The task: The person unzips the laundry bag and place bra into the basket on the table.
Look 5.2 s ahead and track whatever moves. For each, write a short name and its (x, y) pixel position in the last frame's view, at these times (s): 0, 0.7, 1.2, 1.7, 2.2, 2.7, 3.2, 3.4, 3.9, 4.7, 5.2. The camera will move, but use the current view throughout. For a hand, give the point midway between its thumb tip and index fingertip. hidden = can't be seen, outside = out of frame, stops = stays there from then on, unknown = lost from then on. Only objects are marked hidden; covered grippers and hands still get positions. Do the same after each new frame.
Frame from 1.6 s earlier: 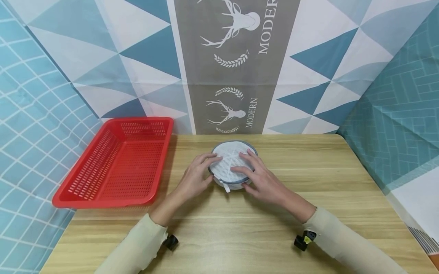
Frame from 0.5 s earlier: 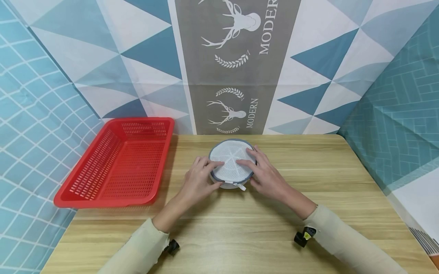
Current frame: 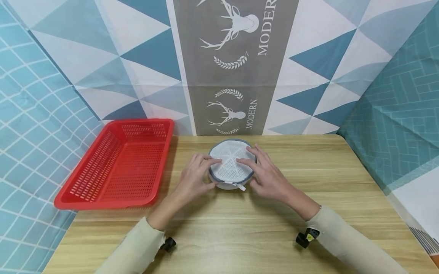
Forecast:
left hand: (215, 172) (217, 173) (218, 172) (218, 172) (219, 173) (218, 173) (218, 172) (218, 172) (217, 172) (223, 180) (221, 180)
right hand: (242, 170) (235, 180) (234, 185) (234, 182) (232, 183) (234, 182) (238, 185) stops

